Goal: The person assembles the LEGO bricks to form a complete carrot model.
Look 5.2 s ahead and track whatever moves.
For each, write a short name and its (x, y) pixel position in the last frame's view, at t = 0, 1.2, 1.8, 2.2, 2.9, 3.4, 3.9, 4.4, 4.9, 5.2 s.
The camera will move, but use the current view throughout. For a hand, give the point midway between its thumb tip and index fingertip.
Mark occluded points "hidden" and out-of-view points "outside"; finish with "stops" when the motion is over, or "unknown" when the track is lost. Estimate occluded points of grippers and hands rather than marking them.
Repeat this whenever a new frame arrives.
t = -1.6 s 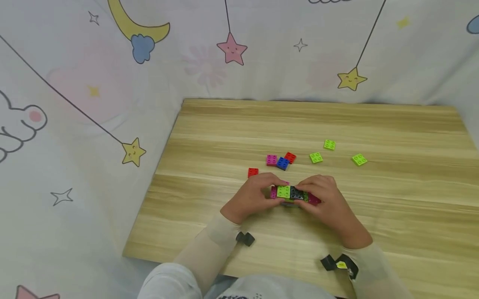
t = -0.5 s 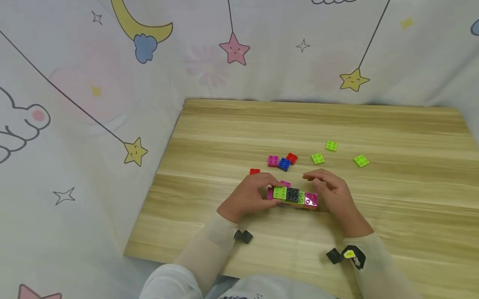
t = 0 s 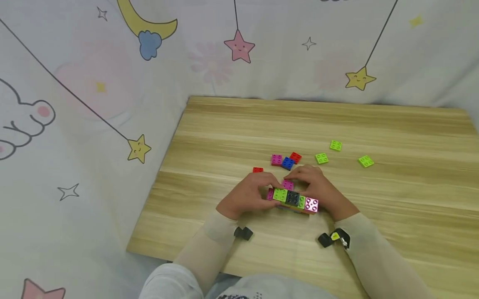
pink square brick: (287, 185) (312, 194) (311, 194) (311, 194) (305, 192) (304, 193) (306, 192) hidden hidden hidden
blue square brick: (287, 164) (287, 164) (287, 164) (287, 164) (287, 164) (287, 166) (306, 166) (310, 188) (307, 190) (306, 189)
right hand: (281, 187) (305, 195) (304, 197) (304, 197) (308, 168) (278, 168) (298, 165) (302, 190) stops

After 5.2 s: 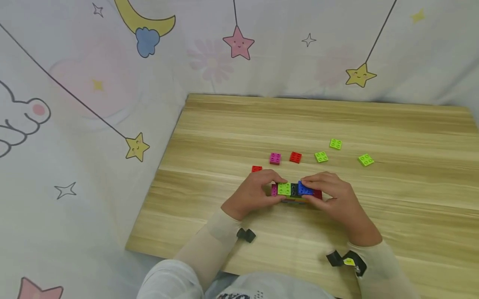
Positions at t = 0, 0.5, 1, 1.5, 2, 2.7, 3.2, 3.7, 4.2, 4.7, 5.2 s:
pink square brick: (275, 158) (275, 158) (275, 158) (274, 159) (284, 182) (292, 190) stops
left hand: (282, 191) (281, 191) (271, 167) (274, 159) (283, 182) (290, 193) (292, 193) (291, 191) (289, 191) stops
right hand: (298, 191) (297, 190) (299, 190) (299, 191) (298, 194) (298, 194) (299, 194) (299, 194) (345, 161) (354, 161) (349, 162)

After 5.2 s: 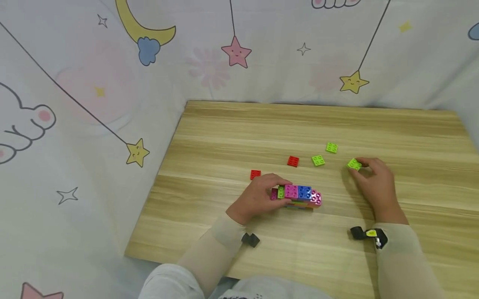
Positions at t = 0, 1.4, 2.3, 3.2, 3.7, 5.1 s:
lime green square brick: (355, 164) (308, 189) (311, 189) (314, 189) stops
red square brick: (255, 174) (255, 174) (255, 174) (255, 174) (255, 174) (296, 191)
right hand: (346, 164) (300, 193) (303, 192) (304, 193) (304, 194) (301, 196)

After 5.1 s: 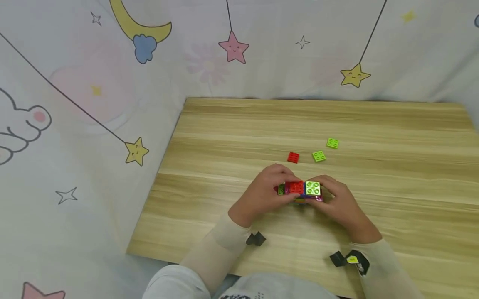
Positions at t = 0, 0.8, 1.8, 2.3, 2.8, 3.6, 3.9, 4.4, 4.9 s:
red square brick: (293, 157) (293, 157) (293, 157) (293, 159) (289, 158) (287, 184) stops
left hand: (294, 189) (295, 190) (288, 167) (289, 158) (284, 159) (283, 186) stops

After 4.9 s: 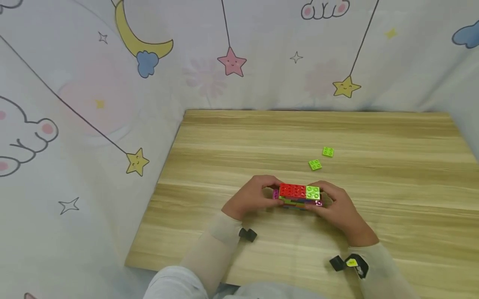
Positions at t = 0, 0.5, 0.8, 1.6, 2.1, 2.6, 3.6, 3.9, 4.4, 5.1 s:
multicolored LEGO model: (299, 196) (298, 196) (298, 196) (298, 195) (299, 195) (299, 195) (300, 195) (301, 195) (322, 199) (326, 199)
lime green square brick: (313, 193) (313, 193) (313, 192) (311, 191) (310, 191) (310, 191) (310, 191) (310, 190) (334, 195) (337, 195)
red square brick: (299, 192) (299, 191) (300, 191) (300, 190) (300, 190) (300, 190) (300, 190) (301, 190) (323, 195) (326, 194)
red square brick: (286, 190) (287, 190) (286, 189) (286, 189) (287, 189) (287, 189) (287, 189) (287, 190) (308, 194) (312, 193)
lime green square brick: (315, 164) (315, 164) (315, 167) (325, 189) (322, 190) (321, 190) (321, 190) (322, 190) (347, 194) (352, 193)
left hand: (281, 195) (279, 196) (280, 196) (281, 196) (281, 196) (280, 196) (280, 196) (280, 186) (315, 157) (313, 156)
right hand: (302, 195) (311, 165) (307, 167) (316, 191) (313, 192) (313, 193) (307, 191) (301, 196) (322, 200) (326, 200)

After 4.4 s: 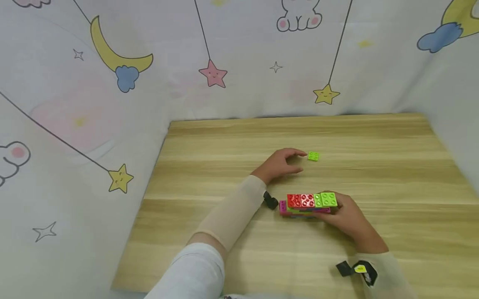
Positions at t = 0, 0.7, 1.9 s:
lime green square brick: (314, 156) (303, 160) (283, 192)
left hand: (299, 162) (297, 162) (277, 196)

